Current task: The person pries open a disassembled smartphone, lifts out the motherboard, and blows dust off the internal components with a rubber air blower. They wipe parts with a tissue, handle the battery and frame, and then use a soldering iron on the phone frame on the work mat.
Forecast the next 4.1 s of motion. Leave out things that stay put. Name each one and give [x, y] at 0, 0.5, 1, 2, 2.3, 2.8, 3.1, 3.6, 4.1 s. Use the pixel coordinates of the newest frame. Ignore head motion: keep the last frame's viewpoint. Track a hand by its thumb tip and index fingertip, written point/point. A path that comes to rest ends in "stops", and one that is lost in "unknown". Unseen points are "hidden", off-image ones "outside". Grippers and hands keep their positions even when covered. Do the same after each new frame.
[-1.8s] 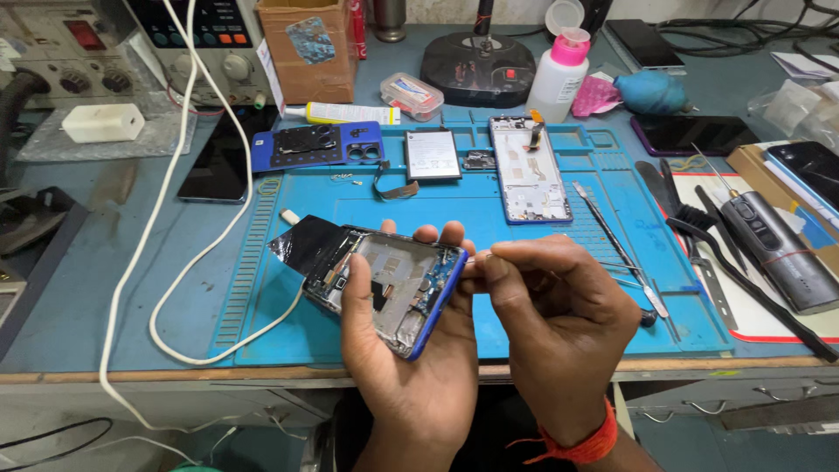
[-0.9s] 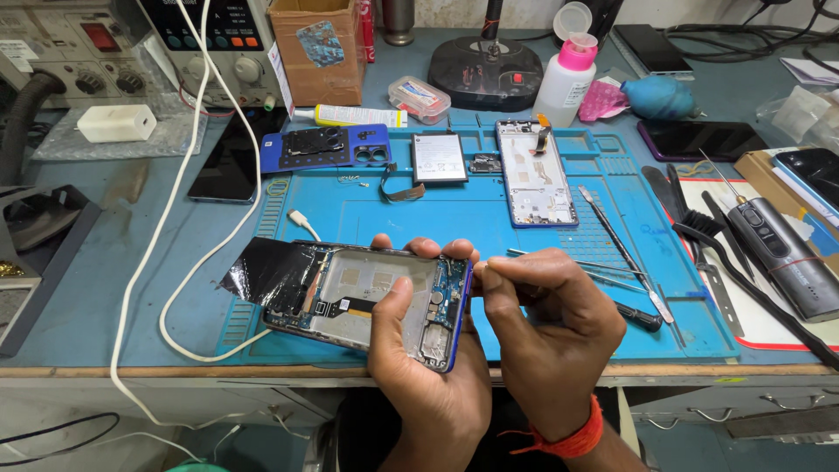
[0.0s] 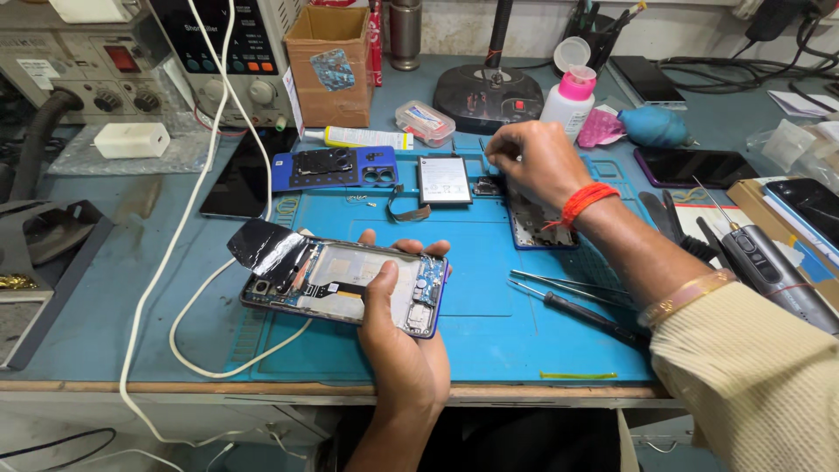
opened blue smartphone chassis: [347, 285] [351, 285] [352, 285] [345, 286] [347, 284] [353, 281] [346, 281] [344, 284] [319, 313]
black precision screwdriver: [583, 312] [583, 312] [583, 312] [586, 290] [683, 274] [659, 274] stops
metal tweezers: [577, 286] [577, 286] [577, 286] [570, 277] [656, 236] [661, 261] stops
small blue charging board: [429, 279] [432, 280] [432, 282] [428, 284] [430, 284] [445, 287] [444, 294] [440, 293] [415, 290]
motherboard with black film: [279, 267] [281, 267] [281, 266] [279, 266] [282, 265] [282, 253] [267, 261] [268, 265] [238, 315]
left hand: [387, 268]/[375, 228] [390, 266]/[378, 228] [389, 268]/[377, 229] [382, 271]/[377, 231] [385, 271]/[379, 230] [401, 270]/[387, 219] [405, 277]/[379, 225] [393, 276]/[376, 228] [375, 288]/[340, 245]
right hand: [496, 159]/[490, 151] [496, 162]/[491, 155] [495, 164]/[490, 159] [579, 311]/[598, 292] [654, 260]/[675, 257] [519, 277]/[506, 270] [473, 277]/[468, 276] [474, 281]/[458, 273] [483, 272]/[472, 267]

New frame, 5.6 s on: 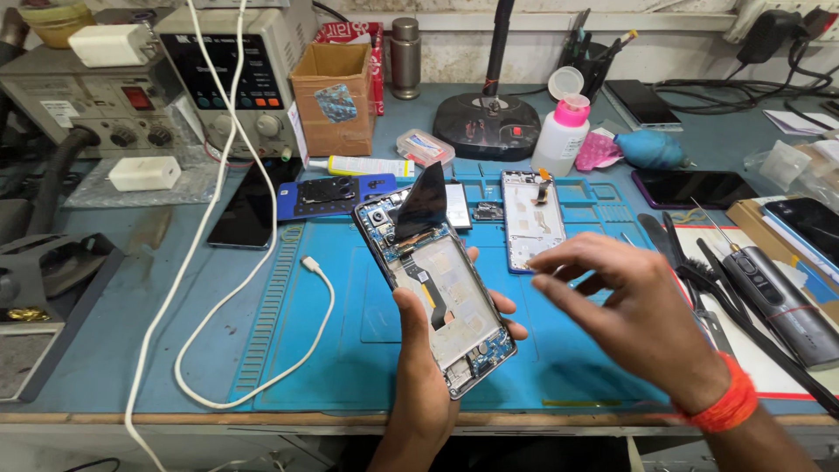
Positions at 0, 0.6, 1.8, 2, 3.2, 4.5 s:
opened blue smartphone chassis: [435, 291] [474, 302] [468, 302] [465, 302] [462, 303] [467, 297]
small blue charging board: [490, 351] [507, 375] [510, 373] [507, 373] stops
motherboard with black film: [400, 220] [460, 226] [448, 230] [445, 231] [438, 228] [446, 226]
left hand: [390, 294]/[470, 256] [451, 306]/[518, 306] [458, 303]/[516, 321] [453, 301]/[516, 320] [454, 298]/[512, 320] [461, 299]/[513, 321]
right hand: [546, 289]/[543, 272] [507, 273]/[506, 235] [480, 267]/[484, 253] [479, 264]/[481, 251] [475, 260]/[475, 247] [500, 257]/[499, 260]

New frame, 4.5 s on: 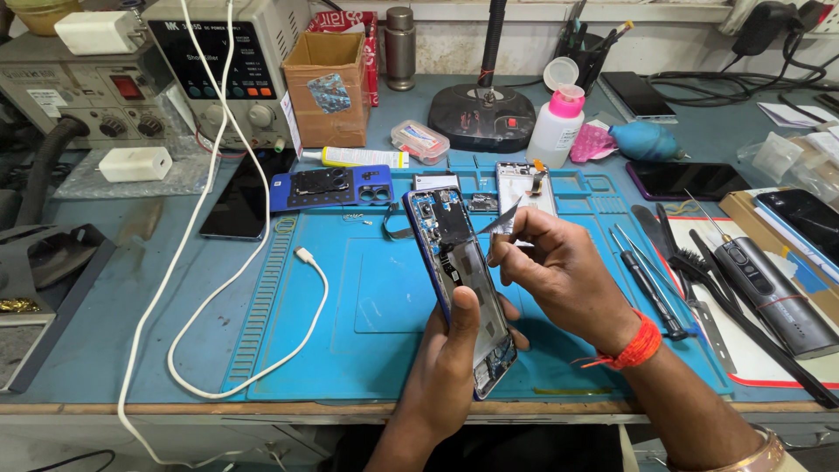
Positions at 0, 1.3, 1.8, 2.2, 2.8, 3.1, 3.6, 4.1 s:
opened blue smartphone chassis: [461, 288] [461, 289] [452, 283] [437, 279] [449, 280] stops
motherboard with black film: [440, 218] [439, 216] [429, 211] [408, 211] [426, 211] stops
left hand: [455, 291]/[507, 312] [456, 294]/[503, 309] [429, 281]/[505, 302] [407, 280]/[488, 282] [421, 285]/[496, 290] [421, 283]/[498, 292] [426, 285]/[496, 293] [428, 287]/[498, 294]
right hand: [495, 249]/[494, 252] [552, 276]/[550, 279] [592, 265]/[585, 271] [578, 264]/[565, 237] [639, 280]/[653, 271] [637, 278]/[655, 282] [619, 267]/[631, 257] [647, 276]/[673, 282]

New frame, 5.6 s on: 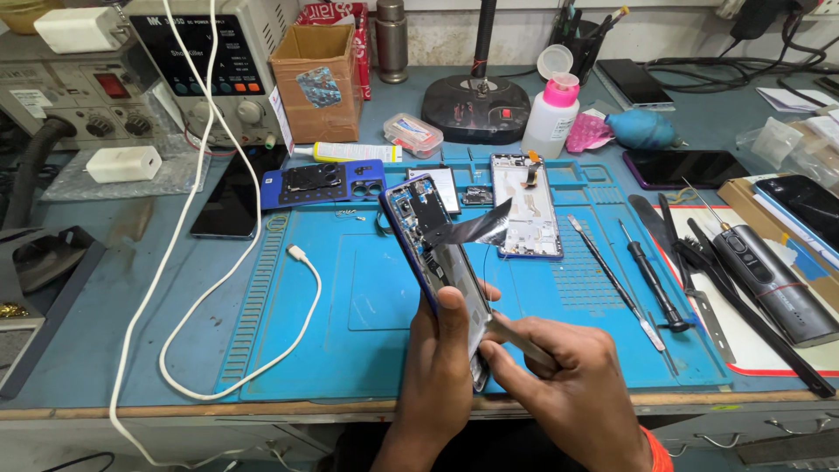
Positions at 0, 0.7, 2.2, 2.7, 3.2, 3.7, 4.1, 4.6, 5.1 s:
opened blue smartphone chassis: [443, 271] [445, 280] [444, 281] [446, 284] [444, 285] [447, 298] [456, 298] [453, 294] [454, 288]
metal tweezers: [522, 342] [563, 307] [607, 287] [586, 282] [597, 282] [599, 283] [590, 285] [638, 265] [550, 338]
small blue charging board: hidden [488, 350] [491, 356] [493, 358] [494, 358] [500, 370] [512, 369] [510, 359] [513, 354]
left hand: [439, 293]/[485, 294] [430, 285]/[495, 298] [446, 278]/[497, 288] [453, 291]/[500, 282] [458, 303]/[498, 281] [465, 361]/[503, 285] [475, 367]/[476, 246] [488, 354]/[500, 269] [492, 346]/[512, 292]
right hand: [493, 351]/[496, 335] [523, 325]/[516, 329] [574, 298]/[553, 303] [584, 283]/[559, 295] [589, 285]/[561, 296] [586, 284]/[558, 307] [594, 284]/[565, 301] [658, 257]/[618, 290] [518, 371]/[506, 332]

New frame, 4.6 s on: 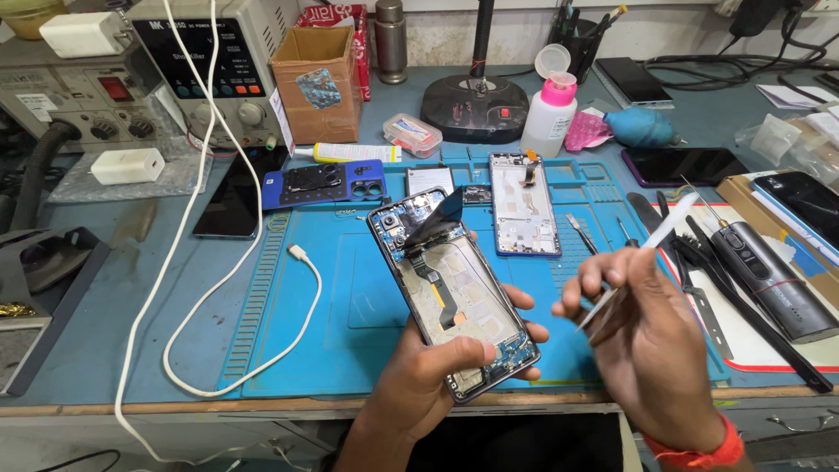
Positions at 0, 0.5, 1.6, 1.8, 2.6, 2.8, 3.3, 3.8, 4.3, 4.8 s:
opened blue smartphone chassis: [452, 292] [454, 286] [285, 276] [295, 278] [436, 286] [438, 289] [460, 306] [476, 321] [478, 328] [481, 337]
metal tweezers: [636, 262] [549, 335] [430, 193] [390, 218] [561, 283] [586, 295] [577, 311] [564, 316] [567, 314] [648, 278]
small blue charging board: [509, 355] [512, 351] [413, 233] [382, 249] stops
motherboard with black film: [414, 223] [421, 218] [227, 241] [234, 240] [412, 211] [423, 210] [459, 232] [477, 251] [465, 254] [463, 263]
left hand: [486, 351]/[499, 267] [491, 343]/[511, 289] [329, 275]/[341, 252] [339, 274]/[350, 253] [379, 275]/[476, 278] [382, 274]/[475, 285] [458, 314]/[495, 304] [482, 331]/[501, 314] [451, 280]/[473, 302] [460, 295]/[472, 273]
right hand: [655, 254]/[616, 287] [517, 368]/[505, 329] [418, 230]/[426, 230] [391, 245]/[402, 237] [520, 293]/[512, 293] [533, 302]/[524, 302] [527, 311]/[517, 304] [516, 321]/[510, 337] [515, 319]/[512, 336] [624, 265]/[580, 290]

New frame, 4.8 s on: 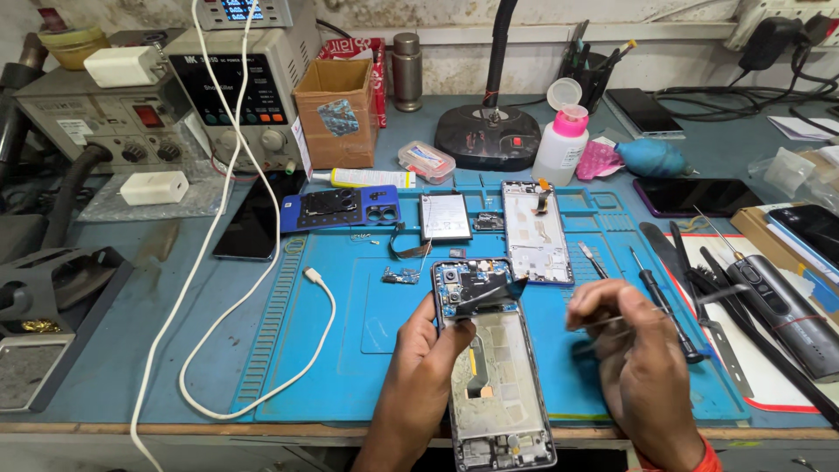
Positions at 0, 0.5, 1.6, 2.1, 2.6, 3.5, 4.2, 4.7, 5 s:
opened blue smartphone chassis: [492, 364] [498, 374] [498, 374] [490, 373] [480, 368] [488, 375] [497, 375] stops
metal tweezers: [662, 308] [649, 325] [638, 315] [640, 325] [617, 328] [581, 269] [603, 277] [619, 264] [623, 269]
motherboard with black film: [475, 288] [487, 296] [489, 294] [483, 294] [480, 292] [484, 292] [513, 267] [531, 262] [536, 262]
left hand: [471, 321]/[484, 299] [483, 331]/[490, 305] [480, 318]/[496, 302] [469, 322]/[485, 298] [454, 321]/[477, 297] [469, 313]/[483, 289] [479, 318]/[493, 301] [486, 325]/[498, 309] [482, 325]/[494, 307]
right hand: [637, 294]/[593, 319] [586, 313]/[588, 305] [577, 307]/[577, 303] [586, 312]/[588, 308] [599, 313]/[584, 313] [513, 331]/[521, 289] [531, 281]/[538, 266] [562, 259]/[575, 275] [569, 259]/[571, 272]

